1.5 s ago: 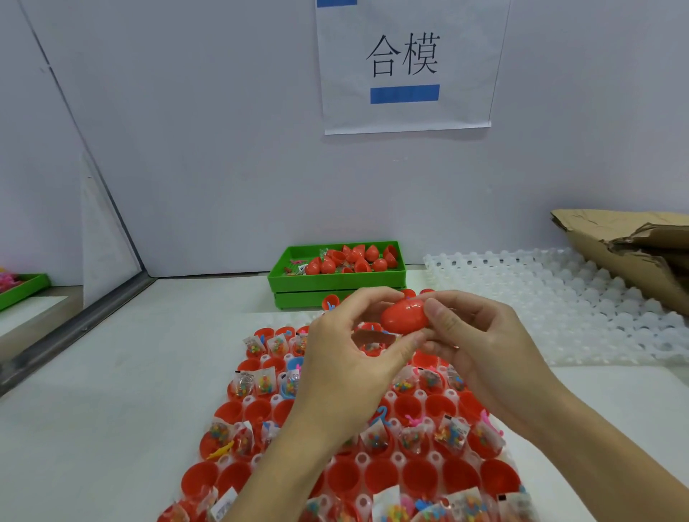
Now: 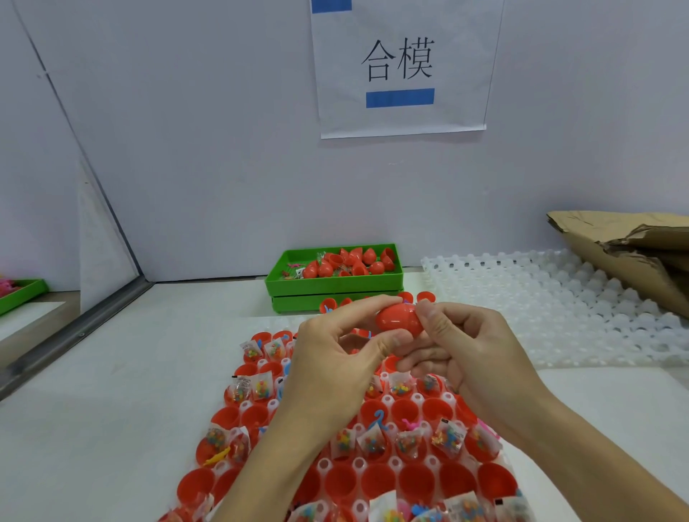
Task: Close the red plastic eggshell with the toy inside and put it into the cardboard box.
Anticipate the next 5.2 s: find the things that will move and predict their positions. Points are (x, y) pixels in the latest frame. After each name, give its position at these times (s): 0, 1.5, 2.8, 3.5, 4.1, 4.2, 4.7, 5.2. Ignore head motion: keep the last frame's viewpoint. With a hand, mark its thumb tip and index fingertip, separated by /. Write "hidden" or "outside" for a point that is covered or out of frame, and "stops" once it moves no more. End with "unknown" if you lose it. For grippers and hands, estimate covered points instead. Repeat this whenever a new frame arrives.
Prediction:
red plastic egg: (399, 321) (399, 323) (396, 332) (389, 334) (415, 321) (410, 327) (413, 323) (420, 331)
left hand: (413, 335)/(412, 297) (417, 334)/(427, 308) (400, 340)/(423, 333) (400, 339)/(411, 342) (436, 335)/(395, 281) (434, 344)/(406, 289) (447, 345)/(421, 287) (417, 342)/(423, 316)
right hand: (422, 299)/(395, 320) (423, 289)/(400, 334) (406, 328)/(402, 334) (403, 333)/(382, 341) (398, 328)/(387, 310) (400, 337)/(383, 313) (417, 318)/(387, 320) (426, 303)/(374, 325)

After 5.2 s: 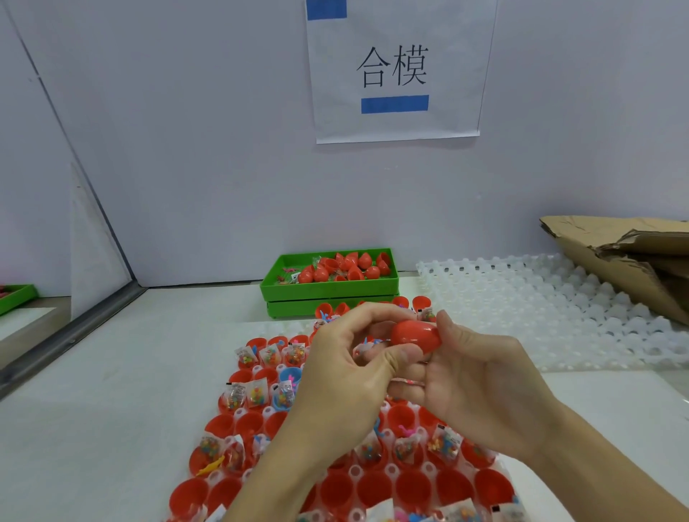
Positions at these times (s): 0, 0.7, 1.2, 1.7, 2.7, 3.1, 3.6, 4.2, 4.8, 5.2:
red plastic egg: (416, 337) (428, 337) (407, 330) (407, 340) (407, 345) (411, 324) (408, 326) (421, 329) (405, 331) (405, 333)
left hand: (412, 347)/(419, 322) (416, 343)/(428, 314) (415, 348)/(428, 301) (391, 352)/(412, 305) (380, 353)/(414, 314) (452, 361)/(439, 306) (428, 354)/(404, 298) (408, 341)/(421, 311) (435, 354)/(408, 295) (436, 355)/(419, 302)
right hand: (422, 309)/(370, 331) (436, 309)/(380, 335) (427, 309)/(374, 339) (435, 336)/(392, 352) (418, 328)/(373, 340) (419, 325)/(389, 315) (409, 339)/(386, 315) (440, 294)/(376, 324) (397, 336)/(380, 314) (392, 336)/(377, 317)

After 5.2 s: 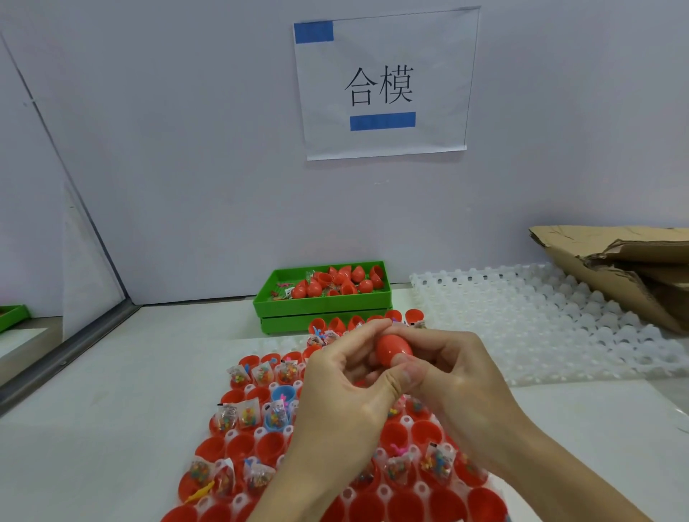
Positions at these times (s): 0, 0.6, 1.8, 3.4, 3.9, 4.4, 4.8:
red plastic egg: (393, 351) (372, 340) (386, 347) (386, 333) (538, 236) (592, 231) hidden
left hand: (423, 373)/(406, 319) (404, 357)/(383, 335) (404, 368)/(389, 325) (393, 354)/(377, 298) (392, 349)/(384, 307) (383, 351)/(385, 320) (311, 327)/(321, 318)
right hand: (381, 353)/(365, 335) (391, 344)/(382, 319) (394, 349)/(368, 352) (396, 334)/(385, 328) (528, 240)/(527, 241) (529, 229)/(566, 247) (493, 321)/(471, 306)

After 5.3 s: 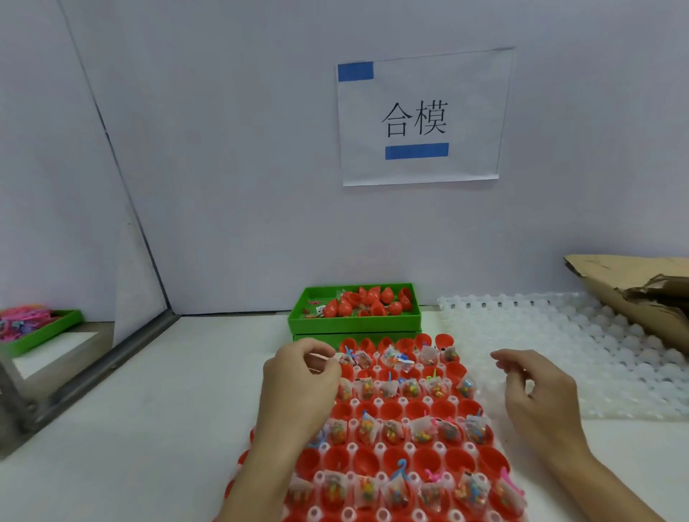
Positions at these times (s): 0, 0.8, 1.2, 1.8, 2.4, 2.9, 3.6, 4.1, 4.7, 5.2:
red plastic eggshell with toy: hidden (343, 351) (340, 342) (416, 363) (451, 359) (435, 350) (421, 364) (421, 367) stops
left hand: (332, 355)/(341, 351) (344, 340)/(341, 346) (327, 332)/(329, 335) (424, 345)/(416, 348) (426, 325)/(429, 341) (447, 366)/(442, 350) (419, 367)/(411, 348) (415, 368)/(422, 356) (421, 372)/(428, 363) (421, 374)/(417, 345)
right hand: (514, 371)/(491, 356) (517, 368)/(493, 355) (518, 369)/(493, 354) (466, 355)/(455, 338) (473, 351)/(452, 344) (464, 342)/(446, 334) (435, 382)/(428, 340) (433, 387)/(427, 351) stops

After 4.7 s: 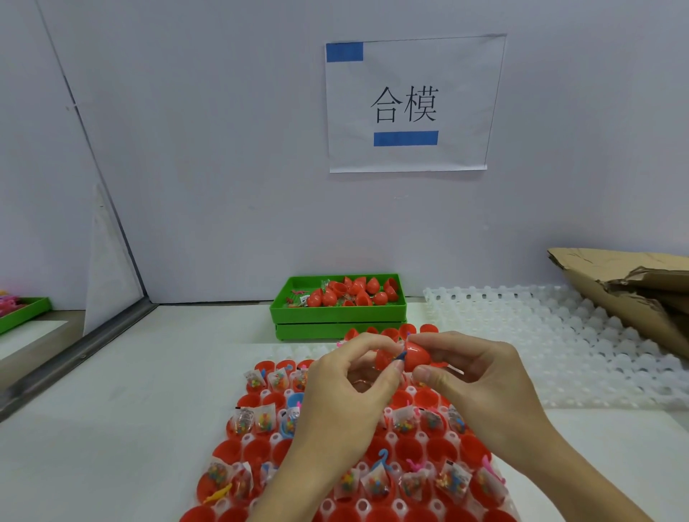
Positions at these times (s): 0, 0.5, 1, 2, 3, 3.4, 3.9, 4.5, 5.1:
left hand: (404, 361)/(411, 352) (404, 363)/(401, 333) (406, 370)/(406, 346) (399, 375)/(410, 355) (410, 375)/(410, 342) (404, 368)/(401, 339) (405, 378)/(403, 344) (406, 377)/(405, 343) (401, 376)/(403, 336)

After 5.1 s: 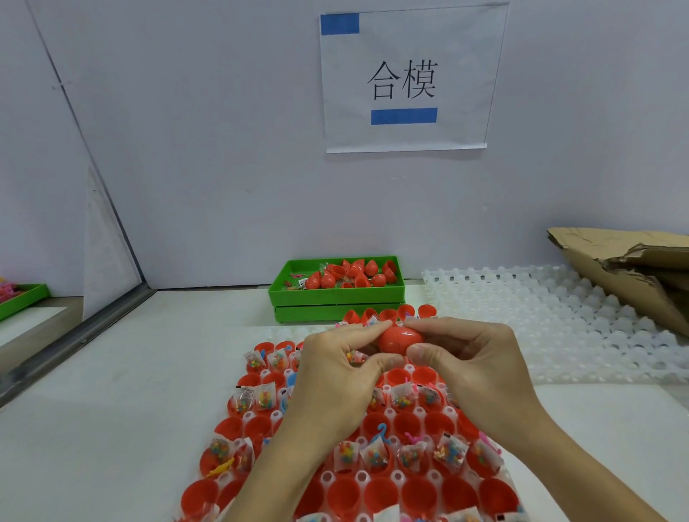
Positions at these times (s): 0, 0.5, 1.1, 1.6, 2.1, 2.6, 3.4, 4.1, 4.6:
left hand: (399, 353)/(402, 313) (391, 356)/(407, 325) (401, 349)/(411, 324) (403, 348)/(401, 313) (379, 355)/(403, 323) (411, 347)/(405, 311) (416, 369)/(406, 313) (416, 347)/(416, 322) (428, 372)/(413, 322)
right hand: (407, 352)/(402, 323) (405, 354)/(403, 328) (402, 347)/(393, 315) (403, 342)/(404, 313) (407, 349)/(403, 330) (407, 339)/(399, 311) (400, 348)/(393, 324) (423, 312)/(389, 335) (395, 346)/(385, 331)

